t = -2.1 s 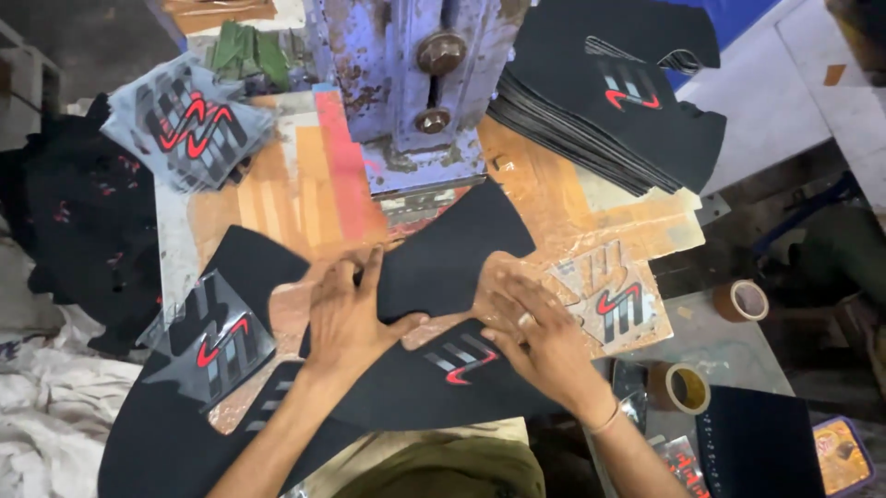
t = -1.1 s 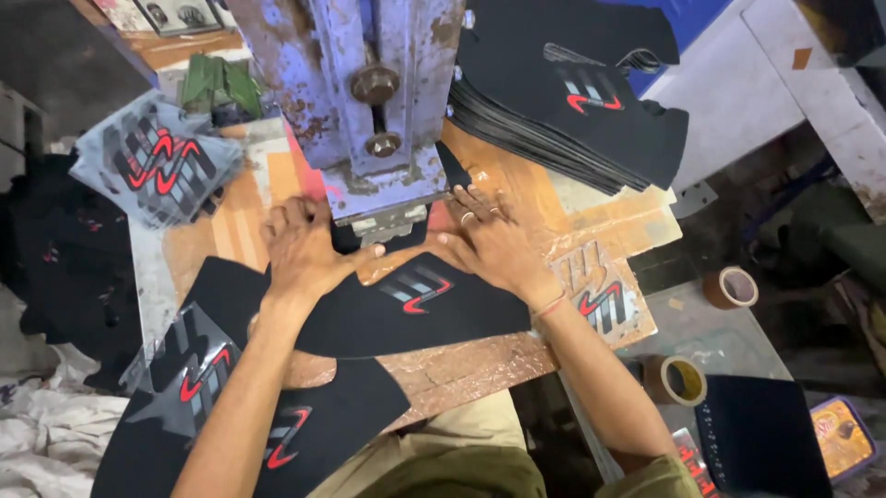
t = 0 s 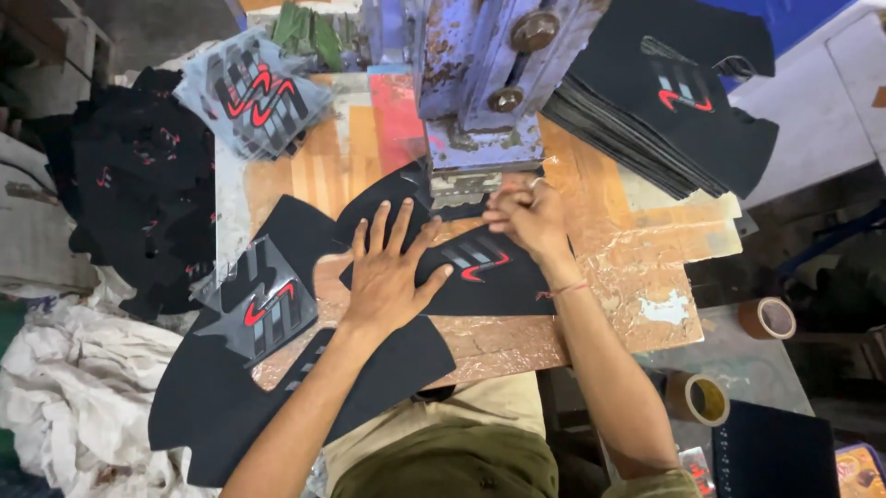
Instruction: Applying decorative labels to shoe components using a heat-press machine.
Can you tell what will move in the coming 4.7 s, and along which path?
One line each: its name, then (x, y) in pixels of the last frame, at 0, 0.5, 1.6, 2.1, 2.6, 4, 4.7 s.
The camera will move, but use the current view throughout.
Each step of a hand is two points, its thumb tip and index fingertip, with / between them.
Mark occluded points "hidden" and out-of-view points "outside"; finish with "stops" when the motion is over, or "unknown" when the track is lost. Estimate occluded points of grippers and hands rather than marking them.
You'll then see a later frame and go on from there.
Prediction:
black shoe upper with red logo: (228, 387) (228, 387) (228, 387) (228, 387) (228, 387) (341, 373) (125, 130)
clear logo transfer sheet: (257, 297) (257, 297) (257, 297) (257, 297) (257, 297) (537, 411) hidden
clear logo transfer sheet: (464, 187) (463, 193) (462, 194) (464, 194) (466, 187) (444, 186) (444, 186)
left hand: (449, 271)/(435, 223) (450, 270)/(423, 214) (452, 270)/(426, 216) (452, 271)/(428, 217) (450, 266)/(429, 211) (369, 278)/(368, 251) (241, 198)/(190, 160)
right hand: (504, 196)/(506, 179) (494, 212)/(500, 196) (496, 214)/(501, 190) (496, 215)/(502, 192) (498, 214)/(502, 191) (553, 383)/(545, 377) (515, 337)/(519, 323)

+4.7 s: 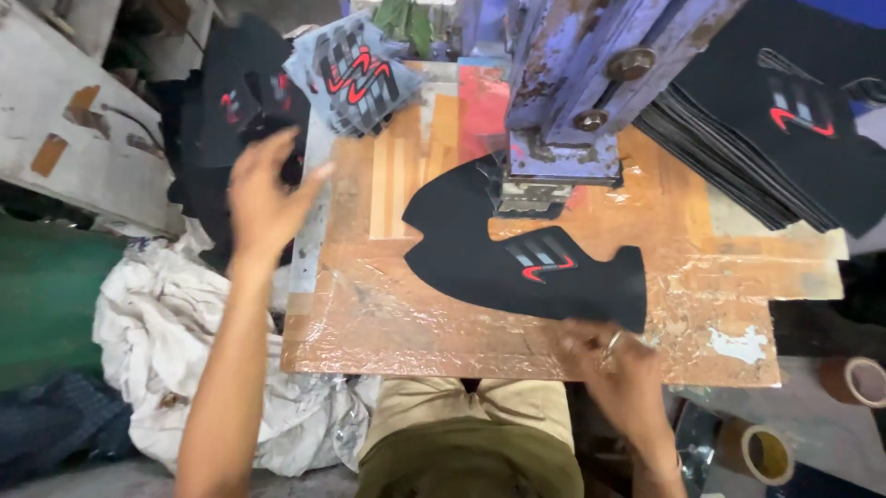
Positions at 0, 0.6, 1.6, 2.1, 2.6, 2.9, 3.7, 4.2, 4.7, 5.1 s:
black shoe upper with red logo: (485, 256) (485, 256) (486, 277) (337, 342) (303, 329) stops
black shoe upper with red logo: (782, 94) (782, 94) (782, 94) outside (490, 320) (494, 328) (497, 263) (512, 259) (498, 259) (500, 257)
clear logo transfer sheet: (515, 187) (515, 187) (509, 213) (348, 273) (343, 256) stops
clear logo transfer sheet: (354, 76) (400, 131) (706, 320) (706, 320) (706, 320) (706, 320) (706, 320) (713, 338) (531, 270) (538, 274)
left hand: (329, 169)/(293, 130) (420, 227)/(421, 189) (484, 198)/(469, 170) (348, 282)/(298, 228) (519, 312)/(502, 227) (514, 311)/(497, 234) (506, 226)/(472, 167) (512, 259)/(514, 214) (507, 272)/(514, 217) (506, 270)/(506, 210)
right hand: (566, 343)/(572, 330) (596, 341)/(587, 314) (765, 200)/(876, 141) outside (542, 401)/(539, 368) (611, 318)/(616, 301) (584, 230)/(607, 191) (754, 371)/(783, 362) (570, 292)/(567, 269) (583, 309)/(579, 285)

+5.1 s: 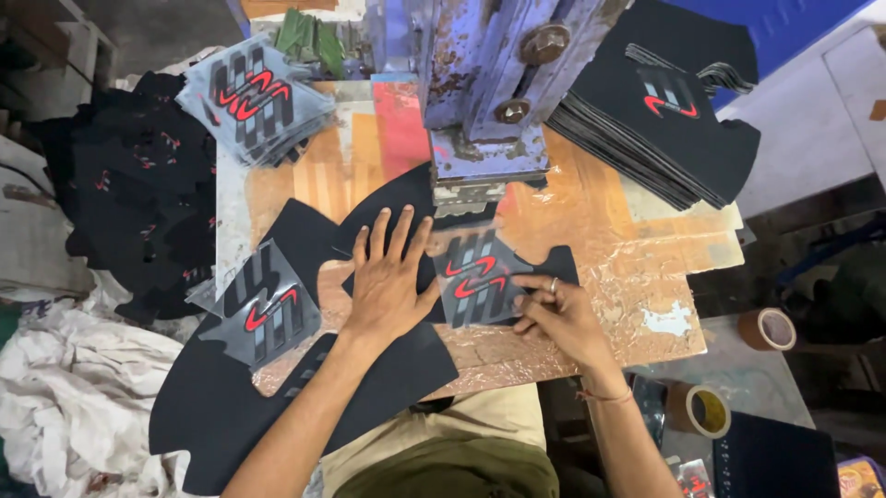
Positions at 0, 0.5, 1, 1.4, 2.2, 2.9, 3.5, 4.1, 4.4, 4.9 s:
black shoe upper with red logo: (228, 390) (228, 390) (228, 390) (228, 390) (233, 400) (357, 385) (327, 373) hidden hidden hidden
black shoe upper with red logo: (429, 270) (436, 265) (439, 262) (443, 260) (456, 269) stops
clear logo transfer sheet: (257, 302) (257, 302) (257, 302) (257, 302) (238, 321) (375, 312) (549, 417) hidden hidden hidden
clear logo transfer sheet: (475, 277) (471, 193) (469, 195) (468, 199) hidden hidden hidden hidden hidden hidden
clear logo transfer sheet: (253, 100) (253, 100) (253, 100) (253, 100) (253, 100) (253, 100) (253, 100) (253, 100) (258, 85) (502, 290)
left hand: (442, 279)/(431, 219) (423, 249)/(420, 203) (431, 246)/(427, 204) (430, 248)/(429, 205) (230, 300)/(198, 279) (359, 276)/(355, 242) (334, 285)/(284, 217) (256, 179)/(211, 139) (259, 106)/(262, 95) (470, 355)/(475, 313)
right hand: (522, 303)/(515, 280) (496, 211)/(499, 192) (496, 214)/(501, 195) (496, 213)/(499, 196) (534, 320)/(535, 303) (382, 272)/(382, 263) (546, 424)/(538, 418) (527, 333)/(528, 319) (526, 321)/(530, 314) (526, 310)/(525, 286)

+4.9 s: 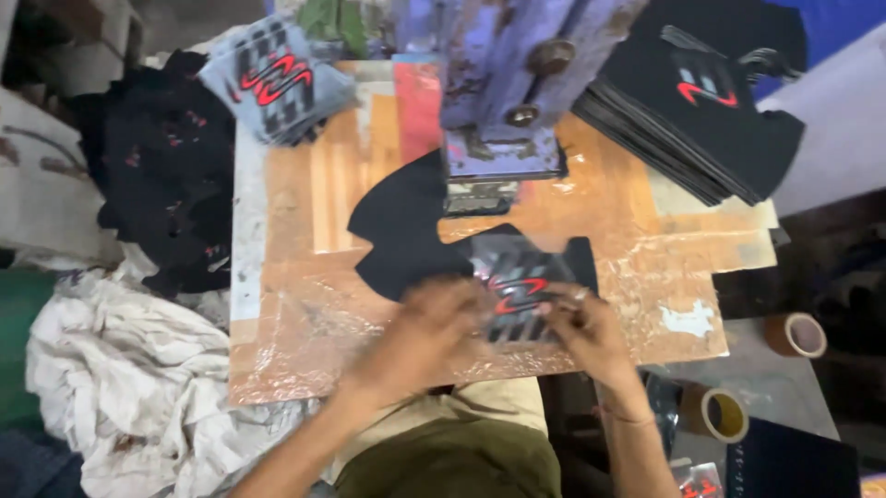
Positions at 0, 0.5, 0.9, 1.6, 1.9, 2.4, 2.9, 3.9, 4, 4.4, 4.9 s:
black shoe upper with red logo: (440, 256) (439, 263) (292, 364) (257, 368) stops
black shoe upper with red logo: (689, 72) (689, 72) (698, 74) (490, 296) (442, 337) (444, 263) (455, 267) (460, 262) stops
clear logo transfer sheet: hidden (466, 208) (311, 272) (290, 282) stops
clear logo transfer sheet: (519, 290) (643, 298) (643, 298) (643, 298) (643, 298) (643, 298) (643, 298) (500, 197) (498, 197) (496, 201) (491, 202)
left hand: (483, 352)/(490, 311) (438, 184)/(426, 162) (284, 294)/(248, 283) (424, 242)/(428, 187) (473, 317)/(450, 232) (460, 224)/(432, 148) (470, 226)/(442, 172) (467, 268)/(449, 212) (469, 266)/(444, 203) (471, 267)/(450, 208) (471, 268)/(451, 207)
right hand: (543, 312)/(544, 288) (668, 300)/(709, 278) (658, 144)/(699, 88) (563, 357)/(537, 335) (531, 368)/(532, 345) (508, 230)/(529, 182) (547, 237)/(563, 218) (527, 202)/(528, 189) (521, 205)/(524, 199) (522, 213)/(525, 200) (521, 213)/(524, 203)

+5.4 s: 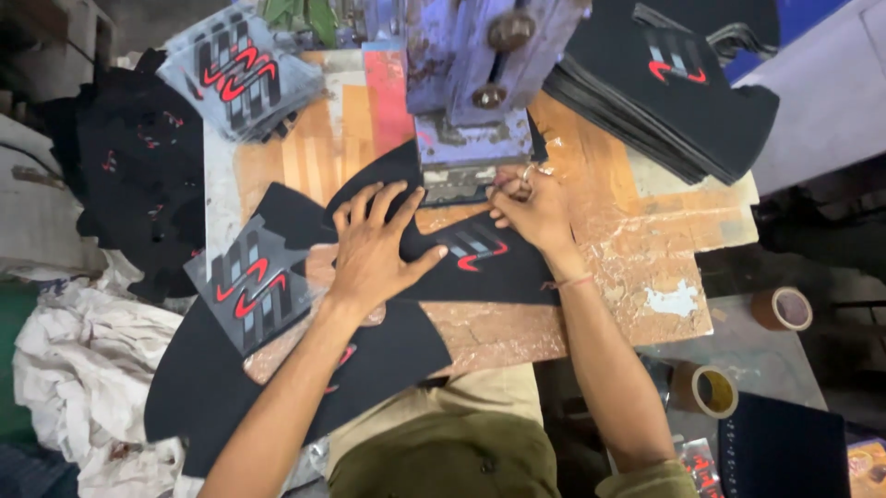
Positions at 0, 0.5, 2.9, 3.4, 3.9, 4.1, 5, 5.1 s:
black shoe upper with red logo: (221, 380) (299, 409) hidden hidden hidden hidden hidden hidden
black shoe upper with red logo: (432, 249) (457, 253) (457, 253) (415, 256) (257, 387) (264, 408) (221, 393) (221, 393)
black shoe upper with red logo: (662, 53) (662, 53) (662, 53) (662, 53) (659, 60) (767, 13) (417, 269) (410, 265)
clear logo transfer sheet: (249, 288) (241, 324) hidden (654, 295) stops
clear logo transfer sheet: (460, 180) hidden hidden (448, 193) (252, 296) (266, 302) (249, 306) (249, 306)
left hand: (443, 255)/(418, 195) (231, 286)/(212, 271) (376, 254)/(349, 226) (422, 169)/(404, 152) (229, 323)/(178, 312) (293, 316)/(232, 258) (418, 242)/(375, 178) (413, 218)/(370, 156)
right hand: (492, 194)/(494, 180) (578, 194)/(565, 190) unknown

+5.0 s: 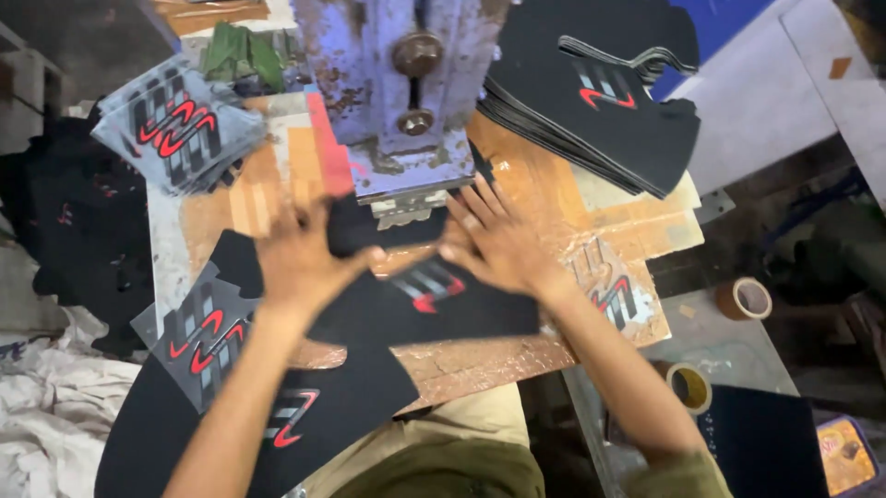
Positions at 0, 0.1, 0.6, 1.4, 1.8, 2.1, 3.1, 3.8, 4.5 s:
clear logo transfer sheet: (605, 284) (605, 284) (605, 284) (605, 284) (655, 325) (377, 291) (402, 211) (408, 212) hidden
left hand: (379, 263)/(331, 206) (373, 241)/(325, 185) (393, 240)/(346, 176) (397, 244)/(353, 189) (392, 296)/(381, 246) (398, 292)/(382, 238) (398, 289)/(366, 237) (399, 293)/(371, 241) (140, 309)/(109, 282)
right hand: (448, 258)/(455, 204) (441, 242)/(454, 196) (474, 238)/(476, 191) (482, 221)/(494, 186) (689, 321)/(699, 315) (428, 282)/(413, 264) (452, 222)/(454, 207) (452, 225)/(451, 212) (476, 315)/(473, 299)

